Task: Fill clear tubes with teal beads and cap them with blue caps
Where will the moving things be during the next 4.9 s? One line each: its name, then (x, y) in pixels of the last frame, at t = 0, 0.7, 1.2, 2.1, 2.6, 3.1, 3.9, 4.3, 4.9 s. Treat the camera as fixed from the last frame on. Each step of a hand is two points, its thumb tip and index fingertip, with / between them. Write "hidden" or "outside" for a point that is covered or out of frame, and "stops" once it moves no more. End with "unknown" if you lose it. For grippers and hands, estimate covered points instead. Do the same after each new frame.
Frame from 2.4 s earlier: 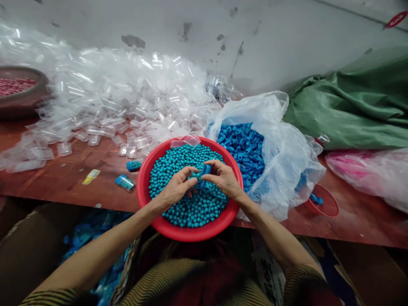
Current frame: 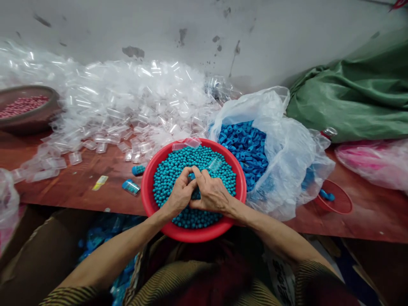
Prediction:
clear tube of teal beads: (193, 180) (119, 173) (124, 170) (89, 184) stops
clear tube of teal beads: (215, 165) (215, 165) (215, 165) (215, 165) (215, 165) (215, 165) (197, 171) (199, 172) (203, 174)
blue cap: (193, 176) (119, 170) hidden hidden hidden hidden hidden hidden hidden
left hand: (201, 179)/(198, 176) (122, 173)/(118, 166) (145, 171)/(143, 162) (140, 174)/(133, 166) unknown
right hand: (188, 199)/(190, 167) (196, 187)/(192, 173) (197, 188)/(194, 180) (199, 185)/(196, 179) (200, 184)/(195, 179) (205, 174)/(202, 169) (200, 171)/(195, 170) (227, 163)/(222, 160) (237, 158)/(237, 155)

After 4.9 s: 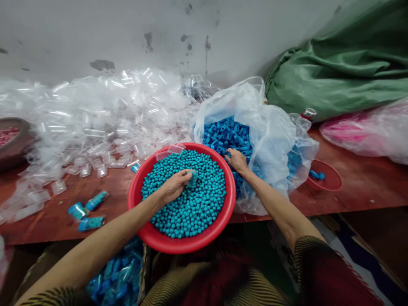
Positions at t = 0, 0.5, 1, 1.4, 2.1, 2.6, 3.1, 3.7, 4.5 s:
clear tube of teal beads: (192, 178) (185, 185) (180, 191) (182, 189) (185, 193) (187, 192) (183, 191) stops
blue cap: hidden hidden (199, 185) (193, 185) (188, 181) (187, 184) (183, 187) (179, 187) (179, 188)
left hand: (196, 174)/(196, 173) (189, 181)/(188, 180) (182, 186)/(182, 185) (185, 186)/(184, 183) (187, 194)/(187, 187) (190, 194)/(189, 188) (187, 193)/(187, 178) (184, 190)/(183, 183) (188, 192)/(188, 181)
right hand: (226, 154)/(226, 151) (205, 155)/(203, 152) (212, 166)/(210, 167) (200, 188)/(201, 184) (192, 184)/(182, 176) (194, 186)/(185, 181) (191, 189)/(187, 194) (190, 193)/(182, 188) (179, 208)/(178, 174)

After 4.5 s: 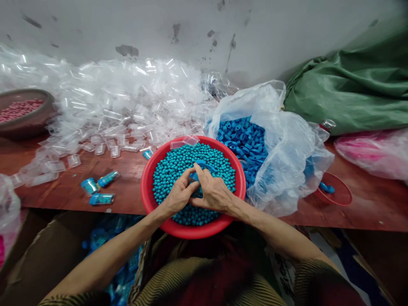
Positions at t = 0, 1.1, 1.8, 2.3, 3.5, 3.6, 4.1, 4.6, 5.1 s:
clear tube of teal beads: (194, 179) hidden (144, 162) stops
clear tube of teal beads: (177, 144) (177, 144) (177, 147) hidden (195, 170) (196, 172) (196, 177) stops
blue cap: hidden (199, 164) (205, 166) (209, 167) (201, 165) (200, 166) (198, 173) stops
left hand: (201, 182)/(201, 171) (143, 158)/(139, 149) (177, 153)/(177, 151) (196, 178)/(197, 177) (200, 171)/(199, 169) (201, 170)/(199, 170) (202, 177)/(201, 167) (202, 178)/(199, 170) (204, 179)/(202, 166)
right hand: (189, 196)/(192, 164) (200, 171)/(197, 163) (197, 174)/(196, 176) (208, 171)/(209, 165) (205, 168)/(199, 162) (204, 170)/(199, 165) (205, 177)/(200, 179) (206, 171)/(202, 159) (191, 194)/(194, 161)

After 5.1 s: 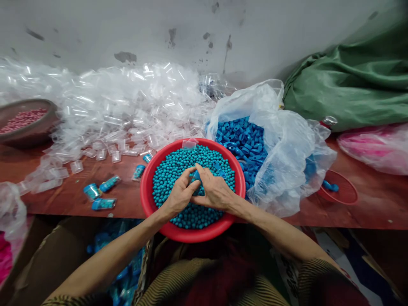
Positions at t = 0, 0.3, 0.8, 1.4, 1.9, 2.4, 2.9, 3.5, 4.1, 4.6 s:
clear tube of teal beads: (193, 178) (190, 179) (163, 180) (130, 181) stops
clear tube of teal beads: hidden hidden hidden (186, 145) (189, 146) (193, 158) (198, 171) (197, 173) (196, 176) (191, 174)
blue cap: hidden hidden hidden (215, 166) hidden hidden hidden (210, 166) (207, 168) (197, 167)
right hand: (190, 196)/(192, 164) (185, 199)/(188, 169) (218, 168)/(213, 162) (218, 174)/(215, 176) (216, 170)/(216, 173) (214, 167)/(210, 160) (220, 172)/(212, 166) (215, 174)/(211, 173) (207, 173)/(207, 169) (202, 172)/(194, 167)

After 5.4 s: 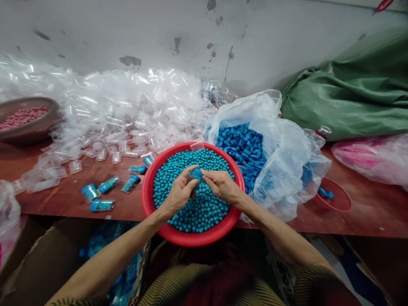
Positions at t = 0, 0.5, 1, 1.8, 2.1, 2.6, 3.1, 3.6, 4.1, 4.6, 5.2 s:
clear tube of teal beads: (194, 178) (196, 182) (197, 186) (197, 189) (196, 194) (194, 193) (193, 189) (195, 188) (196, 189) (200, 192) (132, 173)
blue cap: (197, 173) (199, 178) (199, 183) (198, 185) (199, 188) (196, 185) (195, 184) (195, 185) (198, 181) (197, 184) (128, 173)
left hand: (201, 180)/(200, 167) (202, 183)/(202, 171) (201, 186)/(203, 177) (203, 186)/(201, 181) (203, 187)/(201, 183) (198, 185)/(197, 180) (200, 190)/(196, 180) (203, 189)/(200, 186) (194, 177)/(201, 175) (203, 183)/(202, 178) (135, 175)/(135, 170)
right hand: (202, 179)/(197, 181) (205, 183)/(200, 186) (206, 189)/(203, 191) (205, 190)/(201, 195) (205, 190)/(202, 198) (205, 185)/(202, 177) (191, 212)/(194, 175) (189, 211)/(194, 181) (198, 201)/(202, 166) (195, 208)/(196, 177) (200, 199)/(202, 174)

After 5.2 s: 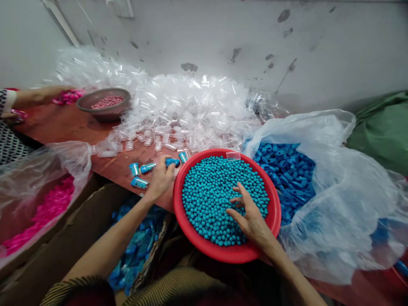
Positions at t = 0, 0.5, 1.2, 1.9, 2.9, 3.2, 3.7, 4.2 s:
clear tube of teal beads: (172, 162) (163, 178) stops
clear plastic tube: hidden hidden hidden (220, 177) (231, 186) (230, 186) (225, 190) (227, 189)
left hand: (174, 165)/(175, 160) (169, 163)/(170, 158) (172, 167)/(171, 165) (223, 168)/(222, 169) (243, 189)/(240, 190) (238, 185)/(234, 185) (234, 184)/(227, 188) (232, 189)/(230, 184)
right hand: (228, 209)/(236, 184) (229, 207)/(227, 191) (234, 181)/(228, 171) (224, 178)/(223, 178) unknown

